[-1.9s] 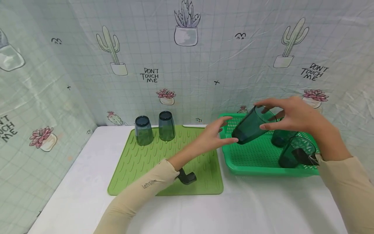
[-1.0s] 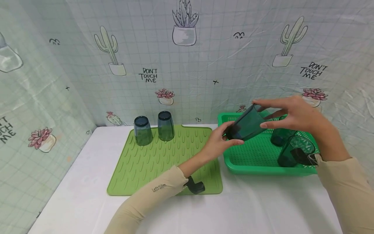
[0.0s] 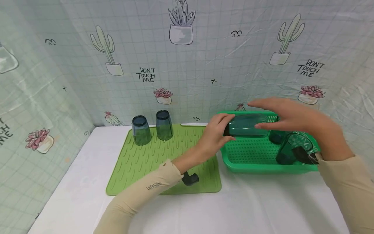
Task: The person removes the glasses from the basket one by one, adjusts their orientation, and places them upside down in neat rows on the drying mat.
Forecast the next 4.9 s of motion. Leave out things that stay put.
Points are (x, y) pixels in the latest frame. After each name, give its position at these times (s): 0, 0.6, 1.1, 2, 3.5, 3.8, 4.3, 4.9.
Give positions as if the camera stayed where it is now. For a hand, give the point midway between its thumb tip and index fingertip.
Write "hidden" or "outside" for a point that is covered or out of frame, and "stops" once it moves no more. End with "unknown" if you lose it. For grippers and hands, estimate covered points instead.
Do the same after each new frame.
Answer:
dark teal drinking glass: (247, 126) (248, 130) (247, 130) (244, 128) (233, 128) (230, 127) (224, 124) (217, 121)
left hand: (236, 128) (237, 130) (237, 127) (233, 121) (222, 117) (219, 116) (214, 114) (206, 111)
right hand: (251, 118) (242, 130) (245, 130) (245, 131) (250, 130) (252, 129) (261, 132) (288, 146)

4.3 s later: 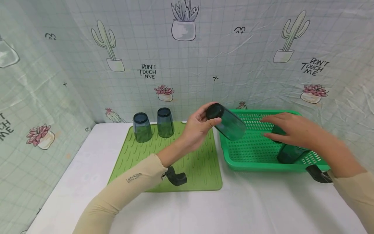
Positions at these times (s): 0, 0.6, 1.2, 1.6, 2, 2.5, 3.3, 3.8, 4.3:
dark teal drinking glass: (227, 122) (219, 119) (213, 118) (204, 117) (196, 118) (187, 119) (183, 119) stops
left hand: (217, 111) (208, 109) (204, 108) (196, 108) (189, 109) (182, 110) stops
right hand: (263, 130) (290, 145) stops

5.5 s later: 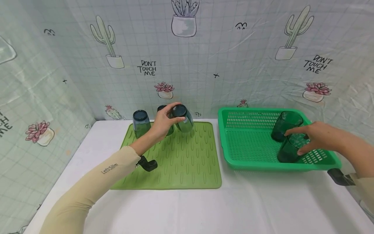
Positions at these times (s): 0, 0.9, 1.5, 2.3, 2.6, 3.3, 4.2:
dark teal drinking glass: (183, 118) (189, 120) stops
dark teal drinking glass: (293, 149) (293, 149) (293, 149) (293, 149) (293, 149) (292, 149) (283, 145)
left hand: (182, 110) (189, 112) (194, 111) (193, 112) (192, 112) (192, 111) (230, 138)
right hand: (291, 146) (290, 145) (291, 146) (291, 145) (291, 146) (290, 145) (281, 143)

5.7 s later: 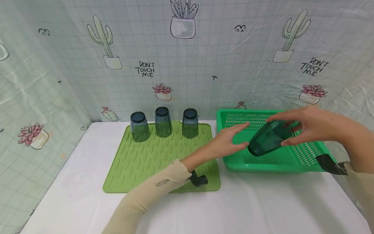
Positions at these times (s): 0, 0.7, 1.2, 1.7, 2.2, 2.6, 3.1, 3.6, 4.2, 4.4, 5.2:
dark teal drinking glass: (269, 138) (264, 134) (258, 131) (261, 132) (264, 139) (266, 142) (264, 144) (260, 138) (255, 134) (254, 133) (245, 130)
left hand: (249, 133) (255, 140) (251, 135) (251, 132) (254, 128) (260, 134) (258, 135) (253, 135) (243, 116) (246, 117) (238, 116)
right hand: (275, 135) (274, 132) (270, 130) (265, 131) (268, 132) (263, 138) (256, 141) (259, 136) (255, 136) (254, 136) (244, 132)

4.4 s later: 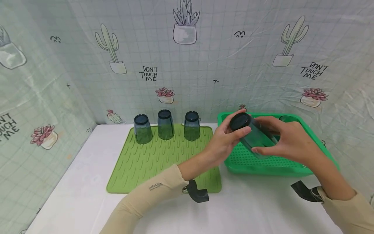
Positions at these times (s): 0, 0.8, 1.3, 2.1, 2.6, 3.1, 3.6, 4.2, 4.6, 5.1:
dark teal drinking glass: (253, 135) (244, 131) (235, 129) (214, 120) (201, 121) (193, 127) (183, 134) (154, 134) (141, 141) (138, 143)
left hand: (245, 119) (237, 118) (230, 116) (214, 114) (201, 118) (192, 120) (179, 126) (149, 126) (137, 132) (132, 133)
right hand: (253, 137) (243, 134) (247, 125) (278, 119) (278, 126) stops

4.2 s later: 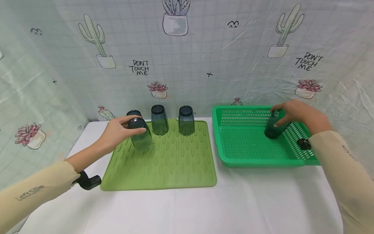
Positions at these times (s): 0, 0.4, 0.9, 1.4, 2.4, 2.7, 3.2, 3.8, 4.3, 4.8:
dark teal drinking glass: (140, 134) (129, 140) (126, 143) (127, 141) (115, 142) stops
dark teal drinking glass: (278, 124) (278, 124) (278, 124) (278, 124) (260, 130) (258, 133) (245, 136) (226, 136) (212, 133) (200, 128)
left hand: (141, 123) (129, 129) (124, 131) (125, 131) (128, 136) (140, 140) (160, 147) (191, 154) (212, 144) (215, 134)
right hand: (272, 120) (272, 120) (271, 121) (270, 120) (268, 129) (269, 130) (263, 132) (254, 132) (245, 129) (239, 124)

